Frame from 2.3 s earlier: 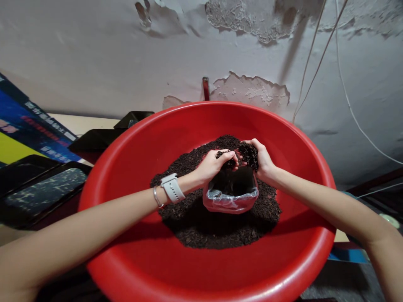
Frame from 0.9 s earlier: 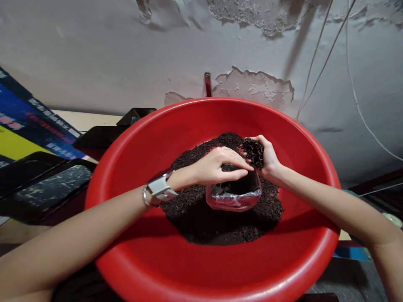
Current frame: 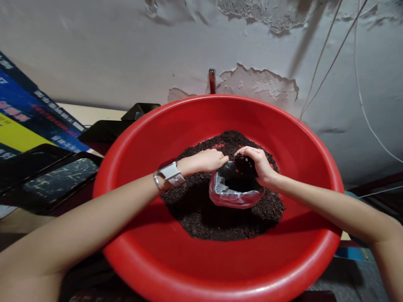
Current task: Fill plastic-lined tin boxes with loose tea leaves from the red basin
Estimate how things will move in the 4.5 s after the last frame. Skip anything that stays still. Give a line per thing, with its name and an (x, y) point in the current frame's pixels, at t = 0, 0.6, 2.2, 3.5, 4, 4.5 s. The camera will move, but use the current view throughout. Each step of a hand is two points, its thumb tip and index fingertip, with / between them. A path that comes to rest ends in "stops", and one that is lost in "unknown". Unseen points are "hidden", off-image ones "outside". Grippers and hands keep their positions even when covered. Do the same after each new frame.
left hand: (231, 157)/(220, 171) (231, 157)/(219, 171) (229, 157)/(223, 168) (201, 200)/(203, 202) unknown
right hand: (242, 152)/(237, 157) (243, 154)/(237, 159) (237, 155)/(234, 152) (254, 191)/(258, 186) unknown

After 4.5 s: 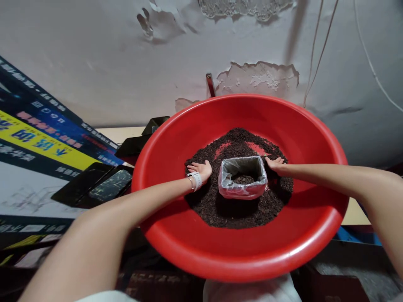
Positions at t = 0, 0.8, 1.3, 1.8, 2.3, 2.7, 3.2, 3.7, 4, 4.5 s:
handful of dark tea leaves: hidden hidden (235, 131) (232, 123) (236, 150) stops
left hand: (211, 166)/(197, 163) (232, 134)/(233, 136) (241, 129)/(239, 129) (241, 123)/(238, 125) (246, 152)/(244, 150) (248, 157)/(245, 155) stops

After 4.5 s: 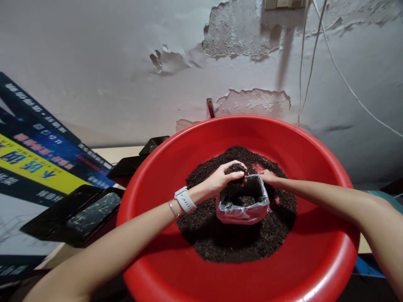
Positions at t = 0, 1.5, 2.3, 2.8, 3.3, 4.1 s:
handful of dark tea leaves: hidden hidden hidden (253, 156) (240, 172) (241, 171)
left hand: (246, 175)/(245, 171) (246, 176)/(246, 172) (248, 184)/(252, 183) (234, 175)/(233, 183) unknown
right hand: (284, 185)/(283, 189) (253, 176)/(256, 180) (255, 178)/(258, 181) (246, 149)/(242, 149) (232, 177)/(228, 176) (232, 177)/(231, 177)

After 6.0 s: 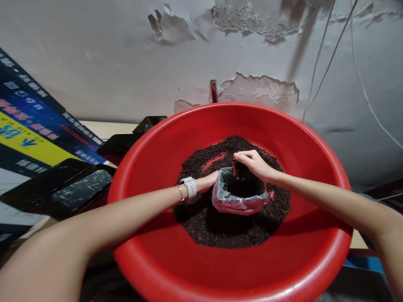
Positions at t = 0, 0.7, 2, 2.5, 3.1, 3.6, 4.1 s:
right hand: (232, 155)/(238, 168) (232, 152)/(237, 168) (234, 158)/(232, 173) (245, 142)/(240, 154) (245, 178)/(241, 162) (230, 172)/(229, 159) (241, 164)/(243, 158)

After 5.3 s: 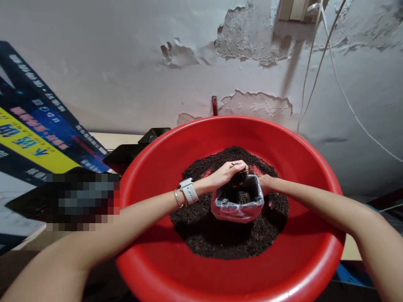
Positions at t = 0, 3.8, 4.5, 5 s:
handful of dark tea leaves: hidden hidden (246, 165) (241, 177)
left hand: (246, 165)/(244, 175) (251, 197)/(260, 194) (235, 175)/(234, 181) unknown

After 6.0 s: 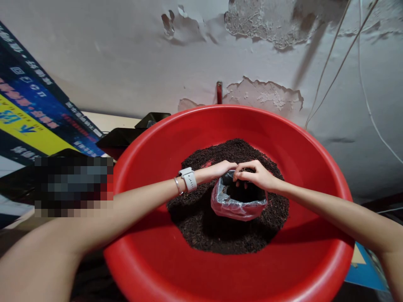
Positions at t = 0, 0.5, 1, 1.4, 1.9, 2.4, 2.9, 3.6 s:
left hand: (237, 170)/(236, 179) (237, 167)/(236, 178) (239, 168)/(238, 180) (229, 155)/(227, 161) (230, 147)/(222, 145) (235, 142)/(237, 147) (261, 162)/(256, 172) (254, 164)/(252, 175)
right hand: (236, 176)/(236, 182) (234, 169)/(236, 181) (238, 165)/(237, 179) (246, 150)/(241, 154) (246, 147)/(248, 147) (240, 146)/(242, 150) (258, 164)/(260, 168) (254, 184)/(253, 181)

